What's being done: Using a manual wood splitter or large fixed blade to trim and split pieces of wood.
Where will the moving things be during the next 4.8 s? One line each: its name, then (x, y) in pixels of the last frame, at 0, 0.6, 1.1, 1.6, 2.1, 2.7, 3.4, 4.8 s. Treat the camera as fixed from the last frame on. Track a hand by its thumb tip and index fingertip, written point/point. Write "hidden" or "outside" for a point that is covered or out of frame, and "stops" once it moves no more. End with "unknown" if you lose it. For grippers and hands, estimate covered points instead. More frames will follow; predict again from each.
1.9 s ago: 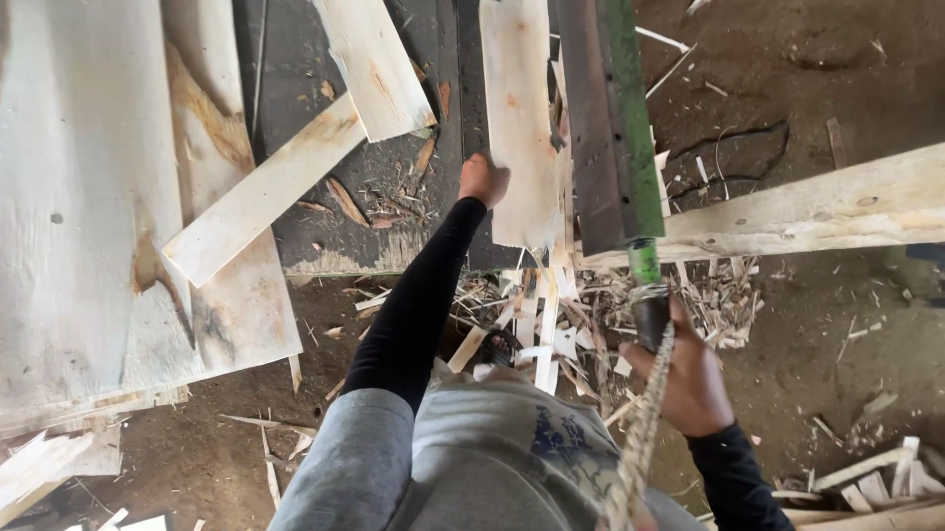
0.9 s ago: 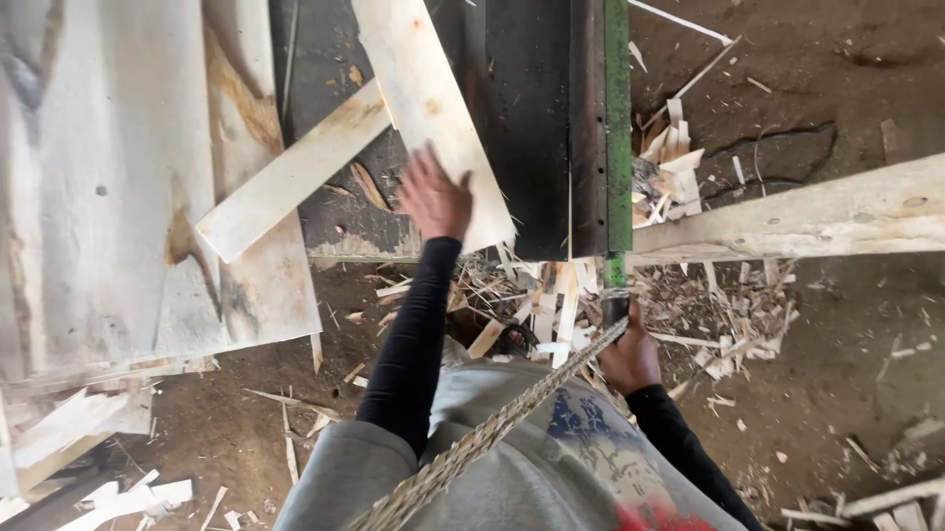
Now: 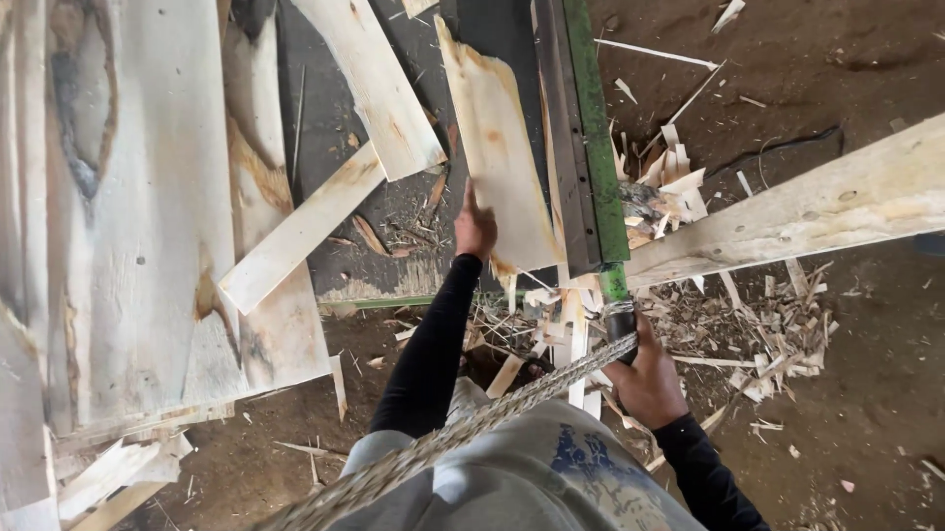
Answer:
green lever blade with handle: (582, 145) (579, 162) (569, 175) (582, 177) (561, 169) (561, 174) (567, 181) (553, 172)
pale veneer strip with orange spot: (496, 148) (528, 135) (521, 144) (530, 147) (494, 157) (430, 203) (428, 202) (388, 251)
left hand: (485, 209)/(467, 180) (519, 190)/(504, 149) (512, 187)/(503, 150) (516, 188)/(506, 152) (491, 213)/(476, 185) (377, 198)/(392, 197) (375, 197)/(383, 196) (408, 252)/(417, 249)
right hand: (609, 359)/(623, 312) (595, 355)/(622, 301) (587, 352)/(608, 305) (596, 356)/(613, 322) (576, 359)/(600, 319) (579, 358)/(606, 304) (573, 349)/(599, 322) (607, 300)/(591, 291)

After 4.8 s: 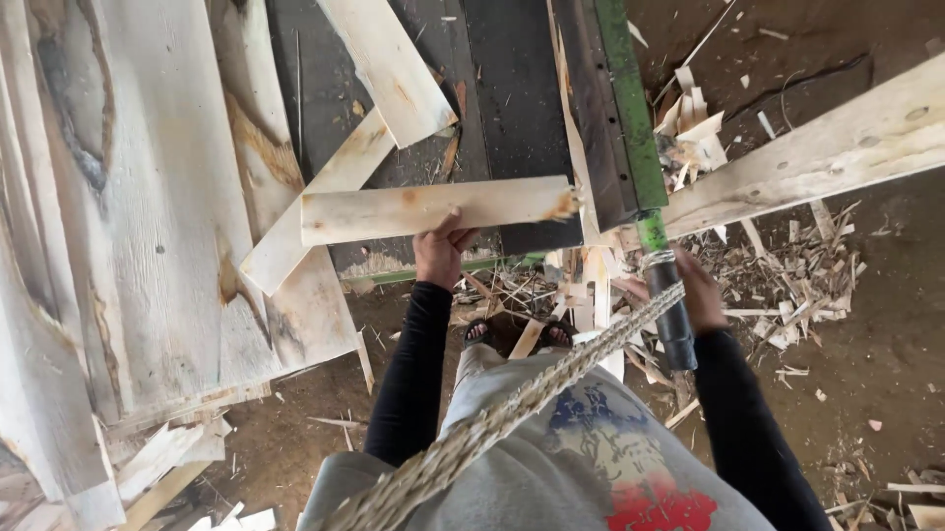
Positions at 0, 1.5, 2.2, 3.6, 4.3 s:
green lever blade with handle: (616, 111) (609, 103) (610, 87) (620, 92) (612, 92)
pale veneer strip with orange spot: (437, 208) (387, 188) (304, 223) stops
long veneer sheet with wavy edge and dark streak: (384, 56) (384, 56) (376, 21) (527, 93) (540, 73)
left hand: (455, 209)/(461, 205) (422, 211)/(406, 194) (470, 111)/(427, 97) (511, 226)/(498, 200) (546, 183)/(525, 141)
right hand: (681, 247)/(654, 240) (631, 312)/(650, 293) (646, 313)/(667, 300) (640, 300)/(654, 288) (645, 319)/(655, 265)

